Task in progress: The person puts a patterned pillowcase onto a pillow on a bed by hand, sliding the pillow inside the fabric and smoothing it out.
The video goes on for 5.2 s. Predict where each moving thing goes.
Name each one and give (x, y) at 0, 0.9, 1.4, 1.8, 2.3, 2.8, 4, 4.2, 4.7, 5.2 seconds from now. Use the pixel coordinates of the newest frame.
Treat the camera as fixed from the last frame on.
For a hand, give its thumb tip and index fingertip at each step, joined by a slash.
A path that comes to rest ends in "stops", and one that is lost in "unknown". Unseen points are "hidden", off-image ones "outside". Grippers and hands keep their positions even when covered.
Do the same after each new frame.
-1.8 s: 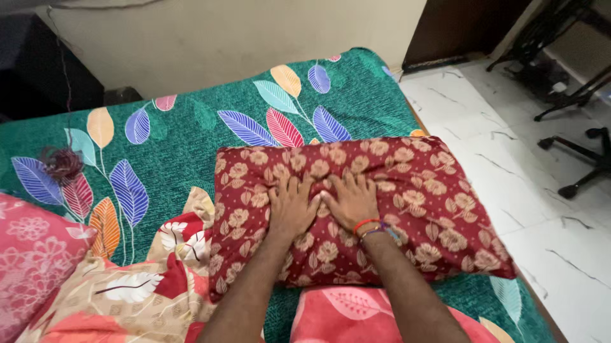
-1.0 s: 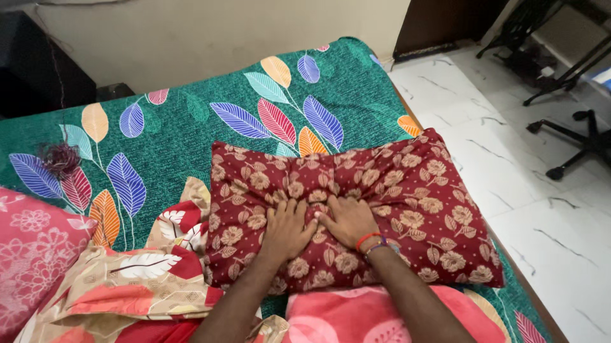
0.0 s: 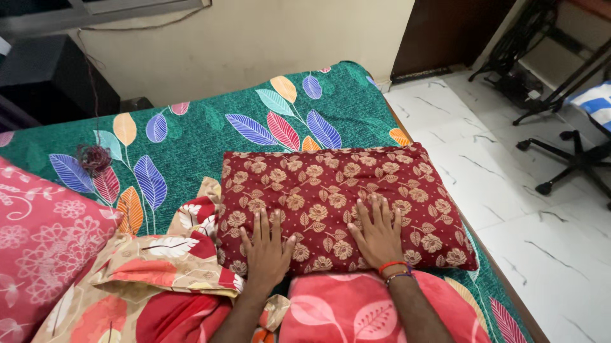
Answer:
left hand: (293, 236)/(275, 210) (296, 225)/(277, 202) (272, 240)/(247, 218) (279, 236)/(251, 215) (284, 226)/(264, 203) (288, 226)/(274, 202) (294, 230)/(282, 206) (295, 230)/(283, 206) (295, 226)/(282, 203) (295, 224)/(282, 202)
right hand: (351, 226)/(361, 200) (344, 214)/(355, 189) (408, 213)/(426, 194) (405, 214)/(427, 197) (412, 200)/(426, 185) (418, 197)/(410, 184) (407, 185)/(400, 175) (412, 184)/(400, 176) (421, 197)/(402, 189) (413, 188)/(399, 181)

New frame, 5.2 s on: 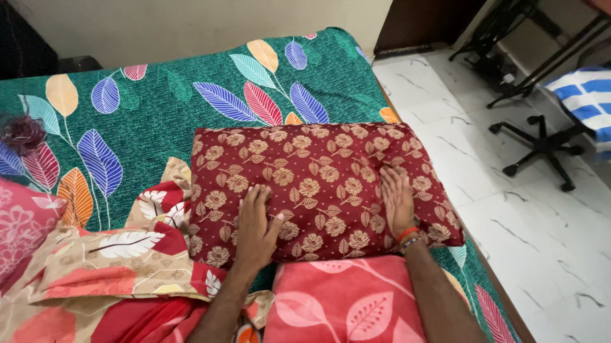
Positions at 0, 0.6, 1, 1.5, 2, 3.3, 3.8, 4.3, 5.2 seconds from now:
maroon floral pillow: (317, 192) (320, 194) (321, 196) (327, 191) (323, 188) (326, 192) (316, 195) (319, 194) (326, 183)
left hand: (281, 214)/(266, 189) (304, 210)/(294, 183) (317, 190)/(316, 173) (322, 181)/(319, 161) (322, 203)/(320, 184) (289, 190)/(291, 174) (230, 230)/(194, 209) (229, 220)/(198, 208) (257, 210)/(234, 185)
right hand: (409, 177)/(392, 167) (405, 187)/(390, 176) (409, 190)/(394, 176) (368, 167)/(356, 156) (367, 182)/(355, 174) (296, 201)/(310, 170) (410, 212)/(434, 199) (427, 207)/(433, 205) (376, 197)/(387, 172)

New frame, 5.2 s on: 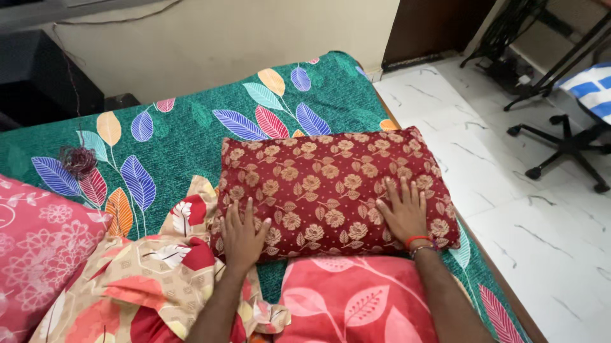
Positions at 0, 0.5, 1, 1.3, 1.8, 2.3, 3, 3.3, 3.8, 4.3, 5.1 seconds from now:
left hand: (269, 221)/(247, 199) (244, 225)/(210, 215) (283, 207)/(278, 188) (306, 194)/(306, 178) (301, 186)/(305, 174) (304, 231)/(298, 208) (279, 174)/(289, 163) (281, 197)/(288, 183) (256, 205)/(255, 189) (246, 202)/(253, 192) (293, 180)/(301, 167)
right hand: (378, 203)/(388, 180) (432, 207)/(454, 212) (371, 193)/(371, 175) (349, 184)/(343, 172) (349, 176)/(343, 167) (357, 204)/(346, 191) (330, 164)/(325, 155) (331, 187)/(330, 176) (370, 202)/(388, 179) (384, 182)/(385, 172) (341, 175)/(335, 164)

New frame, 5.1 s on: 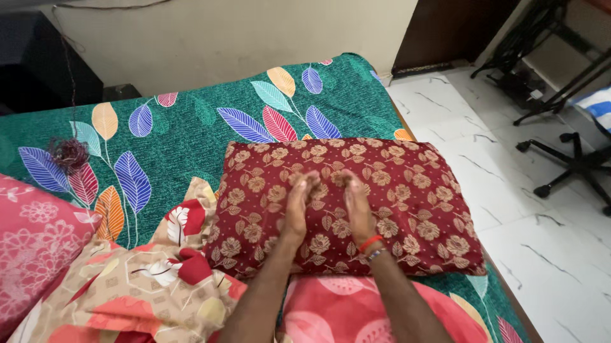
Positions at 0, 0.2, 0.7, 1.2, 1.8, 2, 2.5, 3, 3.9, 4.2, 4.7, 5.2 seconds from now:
maroon floral pillow: (342, 206) (342, 198) (339, 199) (336, 215) (343, 192) (338, 194) (338, 219) (339, 194) (336, 234) (334, 234) (339, 232) (339, 232)
beige leaf-patterned pillowcase: (162, 276) (162, 276) (162, 276) (162, 276) (162, 276) (162, 276) (162, 276) (162, 276) (162, 276) (162, 276) (171, 288) (181, 299)
left hand: (303, 184)/(311, 170) (300, 182)/(306, 170) (289, 186)/(303, 176) (296, 199)/(290, 174) (273, 172)/(271, 159) (269, 190)/(268, 175) (309, 234)/(302, 205) (321, 199)/(319, 177) (318, 262)/(316, 249) (292, 247)/(290, 220) (180, 298)/(139, 270) (159, 285)/(163, 268)
right hand: (355, 181)/(347, 169) (351, 171)/(345, 163) (337, 179)/(339, 169) (362, 195)/(357, 184) (398, 158)/(395, 151) (398, 175)/(396, 167) (351, 226)/(362, 202) (323, 193)/(324, 171) (324, 254)/(336, 249) (364, 243)/(372, 225) (403, 236)/(412, 225) (276, 312)/(281, 262)

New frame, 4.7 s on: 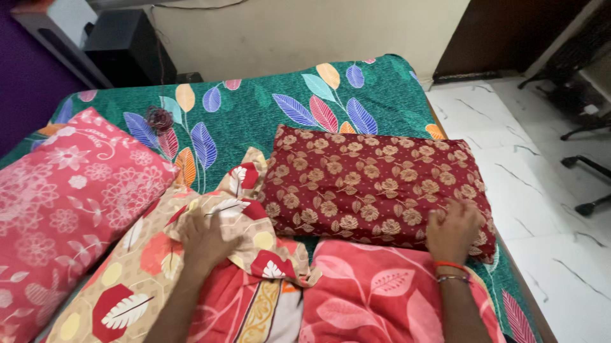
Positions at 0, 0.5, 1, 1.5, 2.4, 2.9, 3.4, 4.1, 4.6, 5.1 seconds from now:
beige leaf-patterned pillowcase: (234, 224) (250, 223) (407, 233) (493, 243) (469, 183) stops
left hand: (239, 234)/(211, 207) (233, 212)/(236, 201) (402, 305)/(413, 270) (318, 189)/(305, 168) (347, 169)/(339, 149) (311, 166)/(298, 143) (305, 165)/(296, 142) (365, 190)/(363, 168) (340, 172)/(337, 149) (359, 181)/(355, 154)
right hand: (436, 212)/(446, 203) (320, 247)/(329, 208) (411, 249)/(443, 220) (555, 221)/(572, 221) (384, 167)/(394, 149) (443, 167)/(460, 146) (450, 188)/(470, 164) (373, 191)/(376, 169) (429, 180)/(444, 156) (405, 184)/(417, 160)

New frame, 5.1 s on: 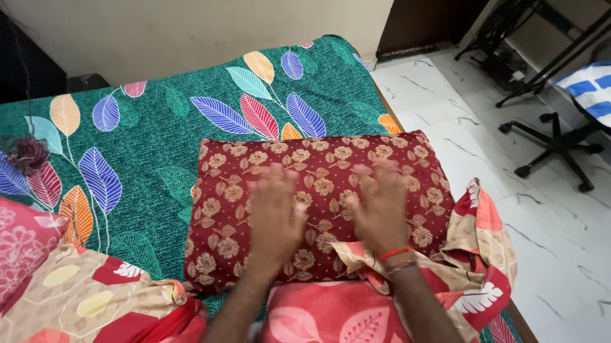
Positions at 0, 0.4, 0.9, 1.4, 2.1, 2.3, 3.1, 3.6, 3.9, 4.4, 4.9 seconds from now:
maroon floral pillow: (317, 208) (314, 204) (312, 203) (315, 199) (313, 185) (297, 128) (275, 135) (275, 135) (275, 135) (275, 135) (264, 116)
beige leaf-patterned pillowcase: (449, 272) (449, 272) (449, 272) (425, 282) (414, 277) (409, 201) (368, 242) (271, 63) (224, 105) (222, 105) (279, 175)
left hand: (297, 204)/(287, 172) (314, 218)/(311, 190) (273, 208)/(257, 180) (229, 198)/(193, 201) (197, 194)/(177, 173) (162, 152)/(145, 135) (256, 222)/(236, 191) (294, 264)/(264, 217) (298, 262)/(268, 219) (298, 259)/(267, 217) (246, 139)/(245, 138)
right hand: (351, 199)/(361, 168) (333, 206)/(338, 180) (409, 215)/(448, 183) (448, 243)/(475, 229) (445, 181)/(462, 157) (436, 119)/(456, 95) (366, 236)/(378, 207) (304, 91)/(318, 52) (265, 155)/(261, 117) (268, 140)/(261, 107) (318, 191)/(310, 189)

